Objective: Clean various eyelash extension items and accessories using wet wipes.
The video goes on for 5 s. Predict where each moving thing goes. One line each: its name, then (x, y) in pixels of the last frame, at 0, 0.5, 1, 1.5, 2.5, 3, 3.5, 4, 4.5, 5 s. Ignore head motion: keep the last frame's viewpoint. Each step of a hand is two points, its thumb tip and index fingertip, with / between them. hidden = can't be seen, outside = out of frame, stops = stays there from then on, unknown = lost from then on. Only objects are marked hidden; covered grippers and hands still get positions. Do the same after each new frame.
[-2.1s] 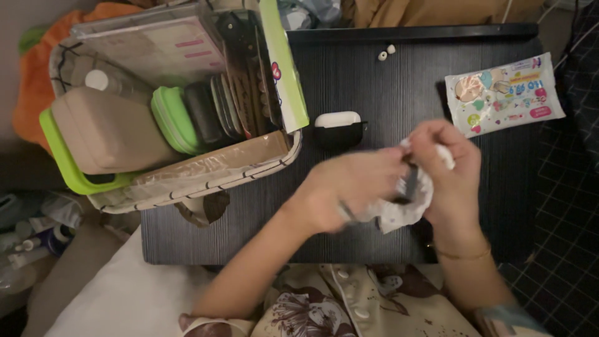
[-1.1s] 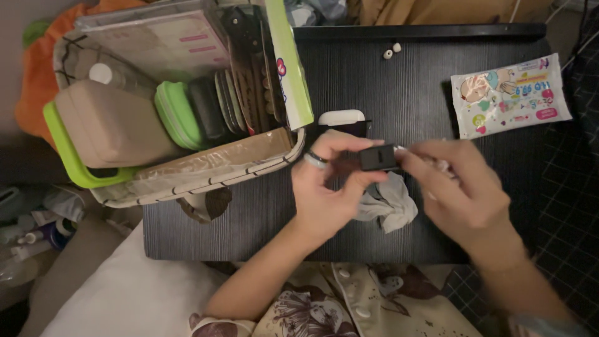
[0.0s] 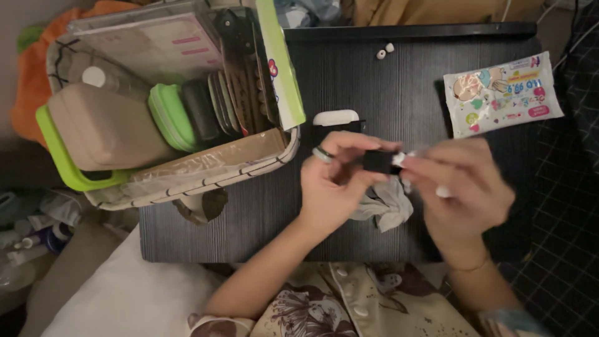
small black pod device with silver contacts: (381, 162) (383, 157) (397, 147) (405, 162) (385, 150) (400, 133) (391, 123) (383, 116) stops
small black pod device with red-marked contacts: (230, 25) (230, 25) (230, 25) (230, 25) (230, 25) (230, 25) (230, 25) (260, 72) (295, 126) (334, 188)
white wet wipe: (426, 178) (418, 197) (488, 260) (453, 191) (401, 167) (532, 144) (531, 151) (464, 143) (468, 142) (471, 178)
left hand: (384, 174)/(373, 148) (380, 169)/(367, 145) (387, 164)/(382, 136) (393, 178)/(389, 140) (376, 164)/(370, 159) (399, 149)/(398, 104) (406, 114)/(398, 87) (216, 47)/(208, 36) (233, 39)/(230, 35) (355, 204)/(326, 160)
right hand: (403, 170)/(418, 156) (426, 175)/(439, 167) (546, 217)/(524, 220) (498, 160)/(490, 166) (391, 172)/(411, 129) (553, 124)/(562, 122) (562, 148)/(566, 132) (517, 151)/(494, 92) (524, 142)/(493, 97) (489, 173)/(503, 166)

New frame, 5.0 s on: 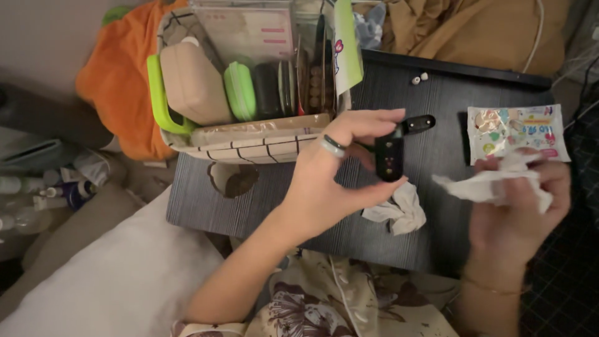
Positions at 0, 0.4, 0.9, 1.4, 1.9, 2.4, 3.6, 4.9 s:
small black pod device with silver contacts: (419, 124) (419, 124) (419, 124) (419, 124) (419, 124) (487, 141) (511, 164) (431, 132)
small black pod device with red-marked contacts: (389, 154) (402, 177) (389, 182) (394, 173) (404, 149) (440, 149) (460, 171) (406, 134)
white wet wipe: (496, 183) (448, 196) (416, 200) (424, 200) (436, 173) (495, 185) (506, 202) (440, 172)
left hand: (398, 179)/(385, 131) (406, 200)/(404, 151) (392, 207)/(394, 161) (392, 176)/(404, 153) (415, 164)/(398, 131) (454, 179)/(445, 110) (459, 204)/(463, 131) (391, 137)/(413, 123)
right hand: (515, 178)/(526, 177) (423, 183)/(437, 180) (399, 200)/(422, 188) (409, 190)/(427, 183) (420, 154)/(443, 105) (477, 146)/(517, 128) (489, 168)/(523, 144) (426, 147)/(437, 131)

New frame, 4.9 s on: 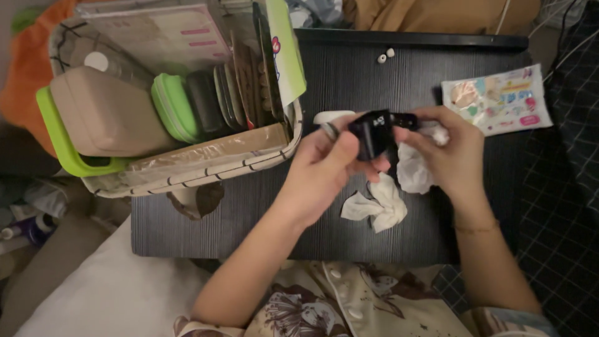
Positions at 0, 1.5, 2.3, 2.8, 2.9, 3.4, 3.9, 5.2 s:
small black pod device with red-marked contacts: (373, 135) (379, 150) (398, 158) (388, 157) (385, 155) (387, 154) (383, 148) (400, 163)
white wet wipe: (418, 161) (454, 179) (457, 189) (446, 190) (437, 189) (446, 175) (442, 176) (464, 196)
left hand: (355, 142)/(380, 120) (397, 175)/(364, 131) (393, 154)/(395, 147) (385, 161)/(354, 123) (384, 161)/(345, 118) (388, 154)/(355, 117) (386, 146)/(366, 128) (404, 163)/(383, 137)
right hand: (401, 136)/(410, 117) (451, 157)/(464, 149) (421, 157)/(450, 150) (410, 163)/(425, 150) (408, 163)/(423, 149) (423, 142)/(436, 143) (411, 146)/(427, 142) (427, 165)/(441, 164)

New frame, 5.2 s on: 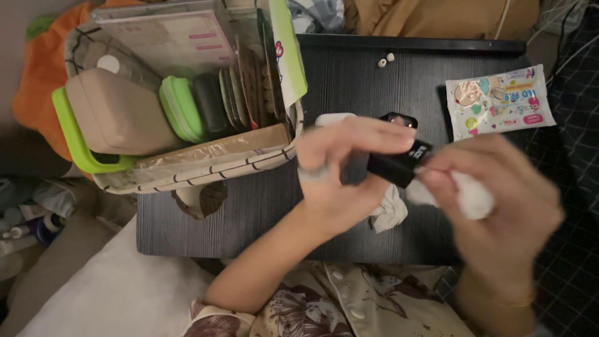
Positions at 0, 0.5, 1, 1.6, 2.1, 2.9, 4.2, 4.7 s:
small black pod device with red-marked contacts: (400, 162) (409, 169) (419, 175) (424, 180) (428, 185) (427, 188) (421, 171) (417, 176)
white wet wipe: (463, 194) (530, 171) (509, 209) (498, 211) (529, 216) (521, 214) (466, 205) (507, 213)
left hand: (404, 162)/(382, 136) (421, 189)/(353, 119) (429, 198)/(362, 122) (431, 195)/(372, 122) (435, 205)/(376, 122) (431, 192)/(378, 129) (406, 180)/(415, 167) (434, 187)/(373, 121)
right hand: (427, 163)/(440, 162) (507, 160)/(530, 155) (496, 203)/(518, 198) (534, 181)/(525, 187) (446, 210)/(464, 206) (495, 201)/(526, 205) (494, 190)/(495, 186) (487, 192)/(514, 197)

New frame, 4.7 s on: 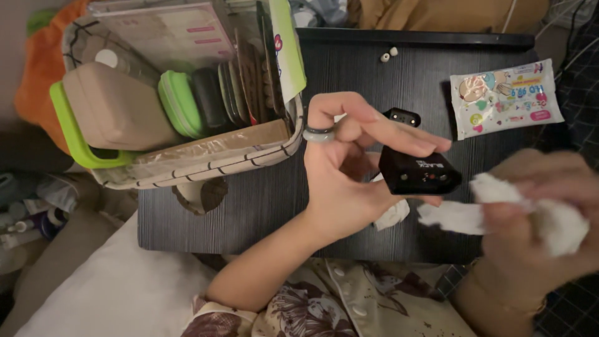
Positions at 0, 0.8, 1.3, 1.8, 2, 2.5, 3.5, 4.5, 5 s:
small black pod device with red-marked contacts: (419, 172) (443, 142) (415, 138) (414, 148) (419, 151) (437, 180) (413, 160) (419, 186) (416, 166)
white wet wipe: (513, 211) (459, 208) (447, 178) (494, 199) (478, 193) (485, 169) (491, 180) (500, 190) (471, 163)
left hand: (437, 183)/(373, 116) (430, 161)/(430, 149) (412, 134)/(429, 103) (406, 164)/(418, 120) (417, 172)/(425, 132) (420, 191)/(446, 169) (405, 170)/(401, 139) (389, 167)/(405, 167) (404, 168)/(417, 145)
right hand: (491, 188)/(520, 193) (422, 166)/(448, 163) (427, 154)/(438, 150) (480, 181)/(504, 177) (450, 175)/(476, 172) (429, 163)/(449, 160) (448, 161)/(463, 155) (469, 184)/(485, 176) (436, 157)/(437, 142)

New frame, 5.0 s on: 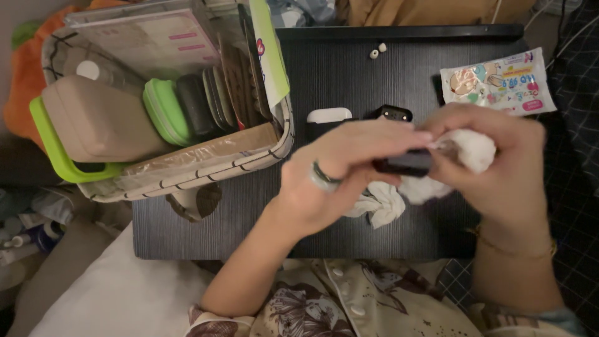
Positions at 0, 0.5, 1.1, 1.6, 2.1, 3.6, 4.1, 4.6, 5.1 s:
small black pod device with red-marked contacts: (403, 163) (399, 153) (403, 169) (403, 170) (400, 177) (407, 158) (400, 156) (407, 157) (411, 166)
white wet wipe: (461, 157) (464, 185) (463, 193) (453, 202) (480, 199) (491, 175) (447, 157) (485, 191) (464, 202)
left hand: (393, 165)/(403, 143) (385, 165)/(371, 130) (378, 160)/(351, 135) (379, 159)/(350, 136) (390, 169)/(346, 128) (400, 162)/(362, 99) (396, 158)/(361, 98) (395, 164)/(348, 106) (406, 175)/(360, 118)
right hand: (426, 153)/(426, 138) (422, 160)/(430, 150) (421, 177)/(422, 172) (430, 181)/(427, 165) (450, 176)/(467, 177) (450, 154)/(445, 147) (429, 178)/(421, 167) (452, 171)/(460, 175) (428, 188)/(428, 175)

